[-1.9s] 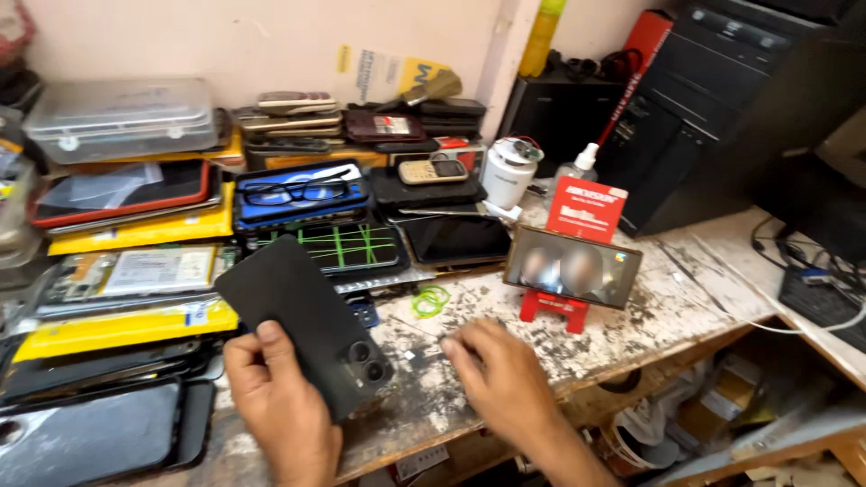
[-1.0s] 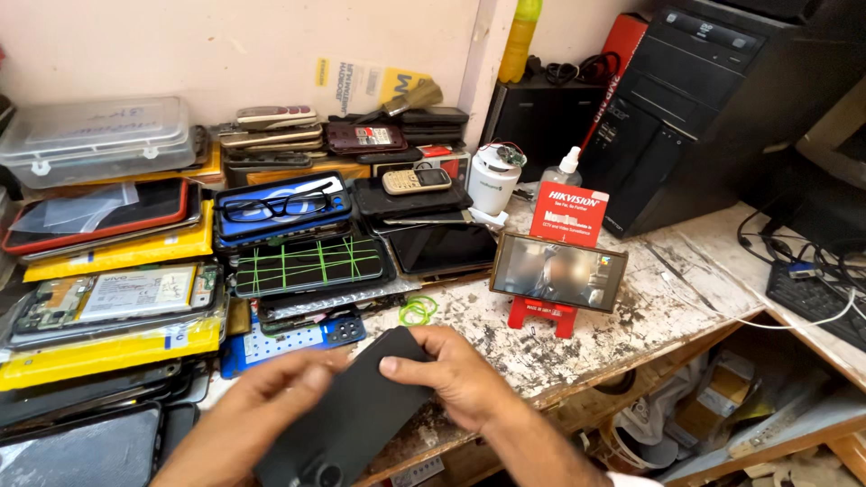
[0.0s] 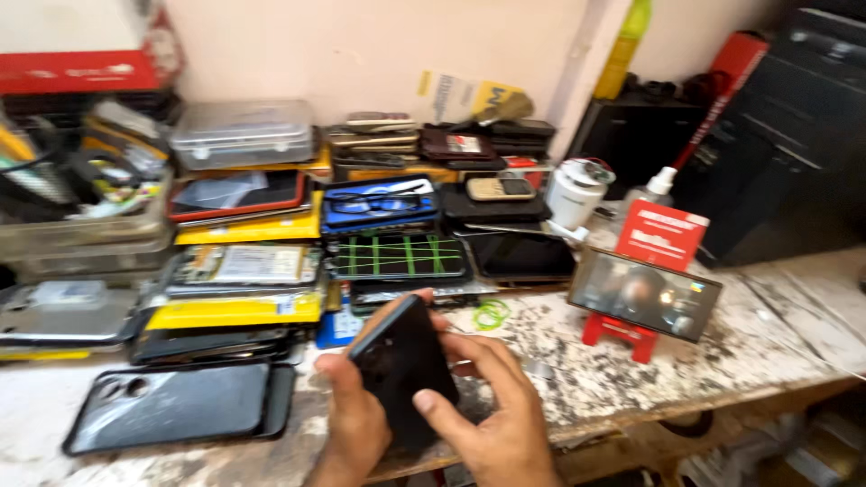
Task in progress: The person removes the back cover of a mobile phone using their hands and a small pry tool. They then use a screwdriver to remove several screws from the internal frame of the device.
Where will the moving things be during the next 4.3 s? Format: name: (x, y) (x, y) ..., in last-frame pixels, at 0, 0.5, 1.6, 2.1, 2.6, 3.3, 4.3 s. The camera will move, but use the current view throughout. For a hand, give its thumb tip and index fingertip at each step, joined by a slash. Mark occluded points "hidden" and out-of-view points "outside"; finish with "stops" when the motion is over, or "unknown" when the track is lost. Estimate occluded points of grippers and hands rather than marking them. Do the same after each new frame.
smartphone body: (401, 368) (433, 371) (417, 354) (406, 354) (343, 347) (285, 358) (305, 376)
grey phone back cover: (407, 375) (435, 384) (437, 388) (425, 400) (454, 388) (453, 390) (459, 399)
left hand: (314, 366)/(420, 297) (356, 367)/(461, 313) (338, 356)/(448, 303) (320, 332)/(437, 293) (227, 328)/(341, 268) (143, 351)/(274, 270) (186, 353)/(291, 295)
right hand: (422, 395)/(444, 341) (450, 368)/(454, 359) (453, 374)/(451, 358) (438, 391)/(440, 379) (471, 390)/(469, 370) (412, 438)/(413, 397) (305, 249)/(299, 227)

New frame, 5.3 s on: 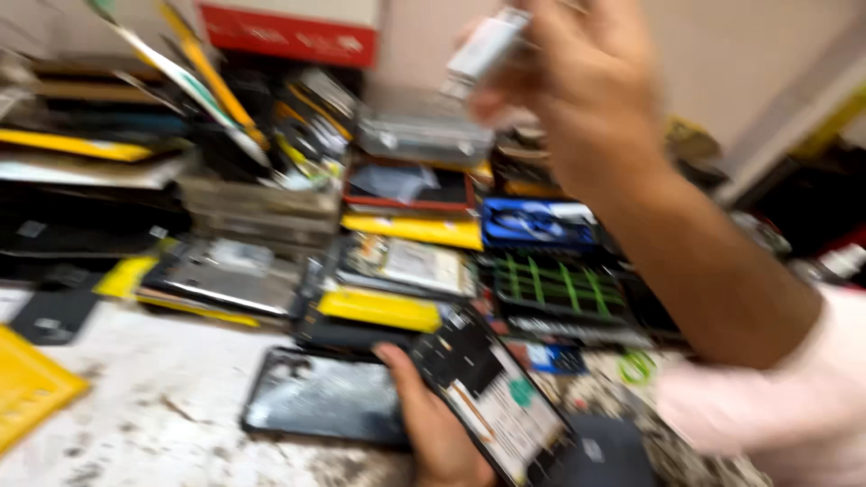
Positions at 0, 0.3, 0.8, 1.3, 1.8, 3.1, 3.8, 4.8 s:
smartphone body: (497, 403) (488, 375) (600, 423) outside outside outside outside outside
small silver screwdriver: (490, 49) (713, 379) outside (735, 469) (709, 462) (725, 469) (723, 465) (702, 478)
left hand: (380, 352)/(476, 307) (370, 334)/(470, 281) (524, 389)/(602, 349) (561, 408)/(639, 413) (545, 410)/(619, 415) (563, 418)/(631, 423) (558, 418)/(627, 422) (567, 445)/(647, 472)
right hand: (541, 1)/(523, 10) (716, 383)/(717, 344) outside/(643, 459) (715, 481)/(737, 463) (688, 474)/(711, 455) outside/(723, 444) (728, 482)/(723, 451) outside/(702, 475)

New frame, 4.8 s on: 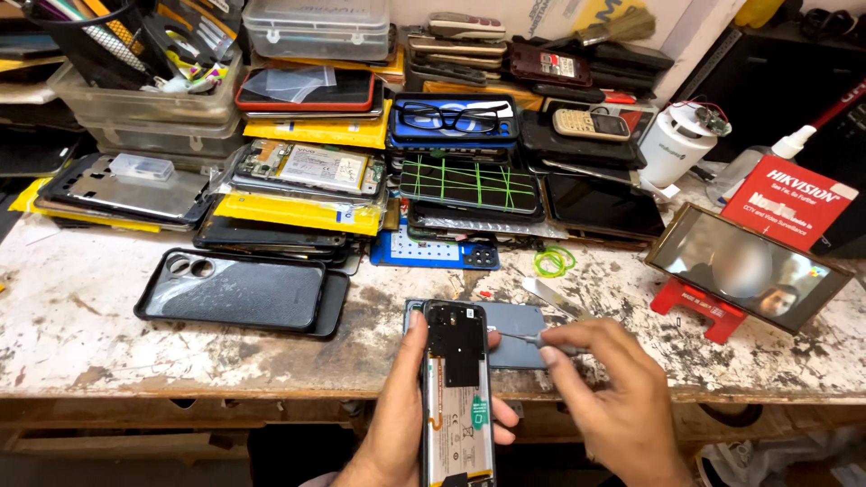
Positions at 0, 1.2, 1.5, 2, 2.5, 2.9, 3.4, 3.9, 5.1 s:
smartphone body: (457, 403) (440, 370) (442, 372) (441, 368) (442, 369) (443, 371) (444, 369) (436, 386) (447, 401)
small silver screwdriver: (552, 344) (500, 334) (502, 334) (494, 329) (499, 326) (506, 322) (505, 321) (554, 316) (541, 334)
left hand: (413, 317)/(503, 343) (390, 293)/(482, 323) (393, 295)/(483, 323) (392, 295)/(481, 324) (392, 294)/(483, 324) (397, 294)/(488, 329) (394, 292)/(487, 328) (386, 306)/(468, 312) (404, 328)/(471, 313)
right hand: (553, 357)/(553, 341) (502, 350)/(507, 330) (500, 342)/(511, 318) (507, 349)/(493, 321) (515, 346)/(501, 312) (522, 321)/(514, 287) (510, 334)/(508, 310) (551, 330)/(549, 315) (525, 336)/(538, 315)

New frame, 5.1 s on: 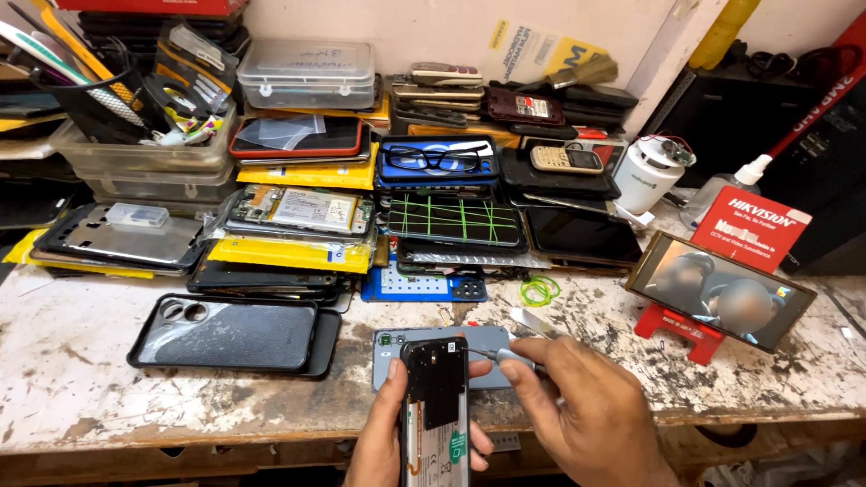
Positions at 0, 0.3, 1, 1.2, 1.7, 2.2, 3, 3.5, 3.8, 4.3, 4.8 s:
smartphone body: (436, 433) (423, 419) (425, 417) (423, 419) (423, 417) (430, 424) (427, 423) (437, 428) (437, 430) (435, 430) (433, 423)
small silver screwdriver: (520, 361) (515, 339) (511, 324) (509, 325) (513, 332) (515, 341) (521, 340) (513, 362) (522, 353) (502, 350) (498, 337)
left hand: (392, 362)/(456, 344) (376, 353)/(448, 335) (385, 333)/(468, 362) (381, 337)/(457, 353) (382, 336)/(469, 365) (388, 341)/(477, 359) (382, 339)/(478, 359) (397, 348)/(483, 365) (396, 347)/(478, 350) (393, 351)/(447, 322) (395, 339)/(450, 314)
right hand: (505, 364)/(516, 343) (502, 353)/(517, 308) (501, 337)/(510, 292) (499, 343)/(510, 305) (510, 347)/(506, 331) (514, 357)/(511, 337) (520, 355)/(518, 336) (507, 373)/(501, 357) (517, 367)/(514, 345) (497, 366)/(497, 345) (501, 336)/(495, 315)

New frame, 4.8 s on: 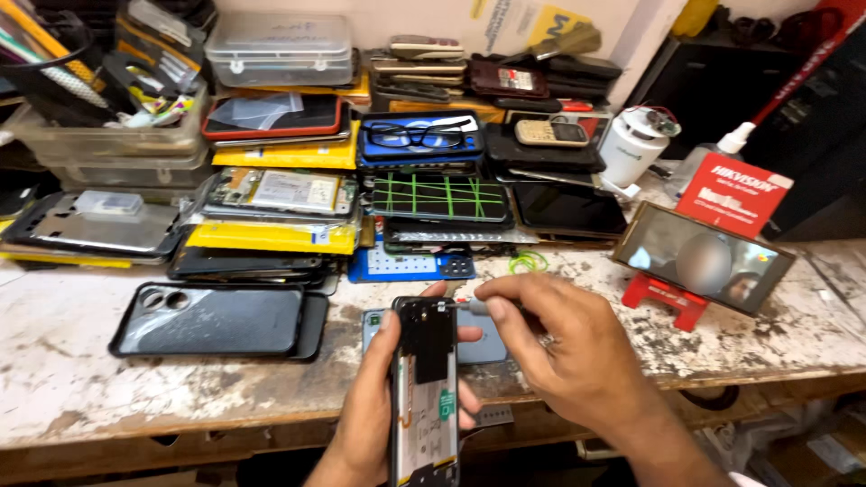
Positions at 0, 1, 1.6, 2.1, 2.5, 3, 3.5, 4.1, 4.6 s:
smartphone body: (425, 396) (428, 395) (424, 402) (433, 414) (427, 412) (426, 409) (427, 403) (428, 405) (433, 387)
small silver screwdriver: (489, 308) (492, 300) (533, 299) (505, 333) (565, 305) hidden hidden hidden (612, 342)
left hand: (385, 314)/(440, 289) (389, 312)/(447, 287) (377, 320)/(471, 329) (381, 336)/(467, 338) (376, 331)/(468, 336) (376, 333)/(463, 329) (372, 330)/(460, 324) (375, 330)/(460, 323) (386, 315)/(462, 314)
right hand: (492, 308)/(485, 287) (491, 308)/(495, 282) (531, 314)/(530, 290) (497, 346)/(493, 334) (567, 287)/(565, 275) (661, 288)/(636, 295) (688, 354)/(674, 363) (661, 301)/(649, 309) (602, 346)/(578, 357)

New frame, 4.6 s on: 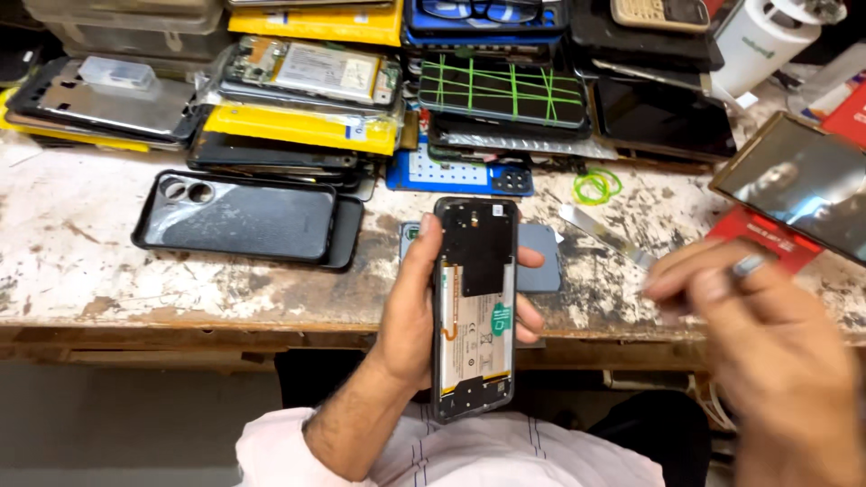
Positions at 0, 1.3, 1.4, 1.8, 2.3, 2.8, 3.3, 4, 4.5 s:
smartphone body: (475, 308) (480, 304) (481, 307) (483, 307) (484, 306) (485, 309) (490, 309) (482, 334) (488, 333)
small silver screwdriver: (724, 275) (608, 244) (595, 244) (572, 240) (567, 232) (565, 229) (583, 226) (566, 242) (561, 241)
left hand: (421, 216)/(519, 222) (425, 208)/(512, 184) (425, 207)/(512, 183) (431, 209)/(511, 184) (431, 211)/(507, 182) (432, 213)/(509, 186) (442, 217)/(513, 186) (421, 235)/(530, 252) (434, 231)/(498, 197)
right hand: (709, 278)/(665, 287) (597, 258)/(656, 232) (584, 262)/(639, 236) (559, 259)/(610, 229) (565, 262)/(586, 228) (569, 244)/(577, 202) (569, 244)/(596, 196) (552, 254)/(554, 232) (560, 255)/(573, 228)

